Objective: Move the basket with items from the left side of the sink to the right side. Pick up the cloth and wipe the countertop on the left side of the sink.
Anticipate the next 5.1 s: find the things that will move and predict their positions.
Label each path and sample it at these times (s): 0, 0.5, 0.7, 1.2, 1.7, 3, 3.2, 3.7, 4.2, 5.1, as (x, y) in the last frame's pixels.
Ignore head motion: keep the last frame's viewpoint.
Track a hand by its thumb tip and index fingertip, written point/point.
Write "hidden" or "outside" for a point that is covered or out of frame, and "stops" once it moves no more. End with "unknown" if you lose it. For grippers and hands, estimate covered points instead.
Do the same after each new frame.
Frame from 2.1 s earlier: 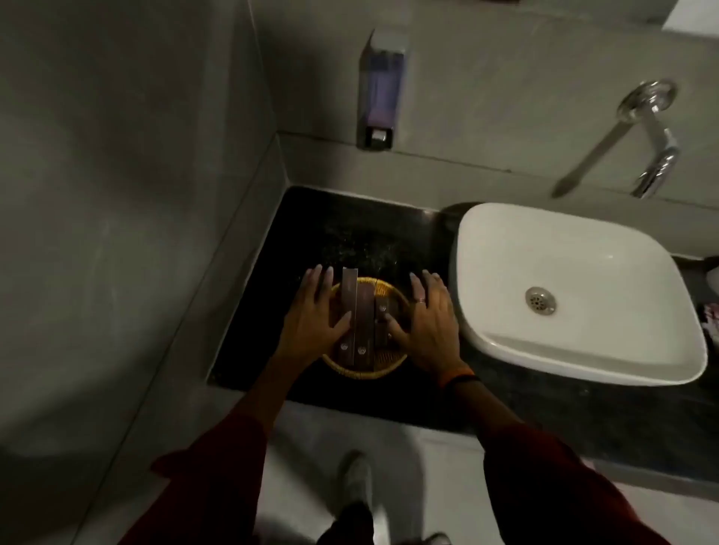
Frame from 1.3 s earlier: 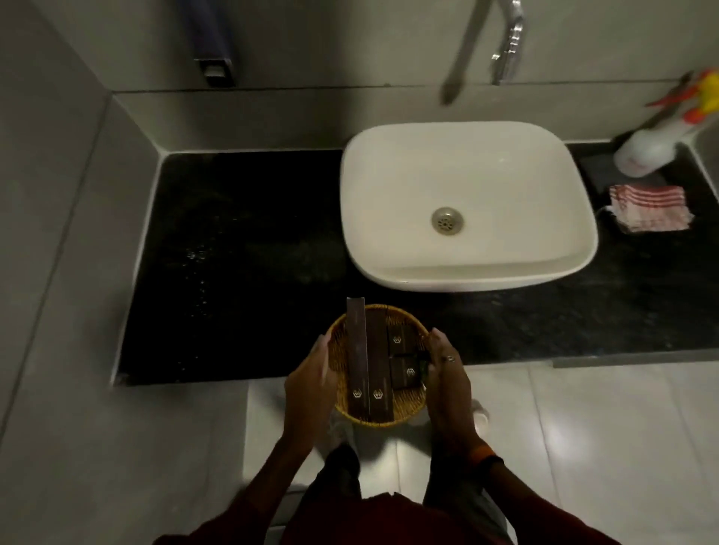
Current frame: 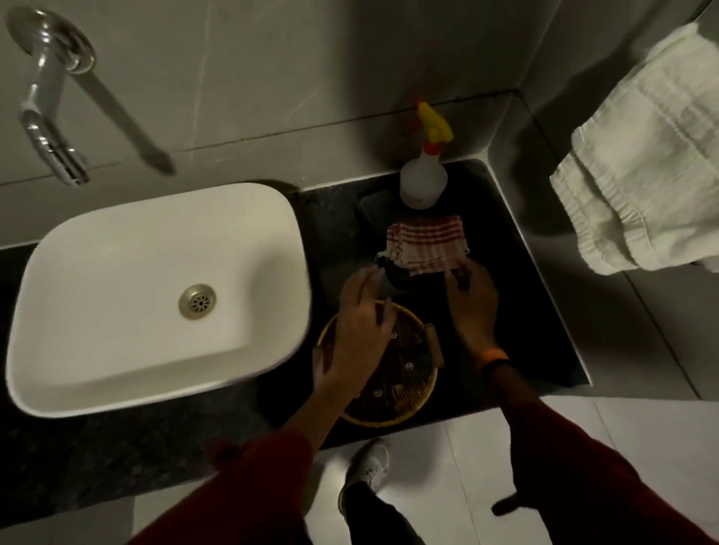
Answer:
red and white checked cloth: (426, 244) (434, 242) (420, 248) (140, 418) outside outside outside outside outside outside
left hand: (388, 302)/(380, 271) (410, 232)/(398, 232) (385, 242)/(374, 239) (91, 423)/(128, 395) outside outside outside outside outside outside
right hand: (449, 275)/(455, 260) (455, 228)/(450, 234) (449, 228)/(426, 232) (118, 412)/(111, 393) (1, 448)/(17, 416) outside outside/(42, 373) outside/(45, 383) outside/(43, 387) outside

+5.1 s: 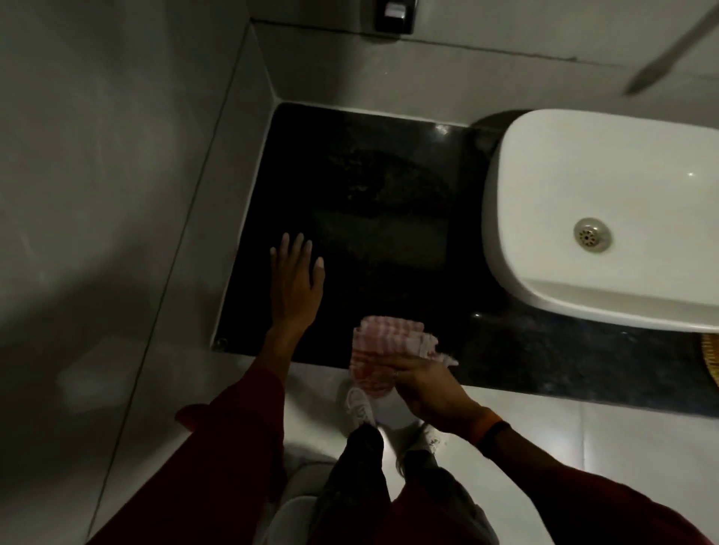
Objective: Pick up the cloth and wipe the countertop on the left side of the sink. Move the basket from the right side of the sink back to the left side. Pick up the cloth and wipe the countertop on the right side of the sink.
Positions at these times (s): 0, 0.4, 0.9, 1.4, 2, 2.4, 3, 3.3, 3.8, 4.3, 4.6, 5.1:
round wicker basket with brown boxes: (712, 357) (712, 357) (712, 357) (712, 357) (712, 357) (714, 338) (642, 405) (467, 360) (373, 285) stops
red and white checked cloth: (393, 353) (386, 281) (384, 196) (383, 176) (383, 176) (383, 176) (383, 176) (383, 176) (383, 176) (380, 175) (411, 159) outside
left hand: (316, 258)/(305, 239) (332, 249)/(323, 227) (338, 254)/(326, 224) (341, 258)/(323, 230) (711, 395)/(694, 349) outside (641, 410)/(644, 355) (433, 366)/(431, 321) (328, 289)/(317, 246) (364, 162)/(350, 158) (392, 145)/(388, 147) outside
right hand: (397, 380)/(376, 377) (397, 285)/(384, 258) (363, 212)/(363, 185) (395, 295)/(409, 258) outside outside outside (535, 370)/(547, 336) (420, 281)/(426, 250) (397, 172)/(419, 170) (439, 147)/(432, 158) outside

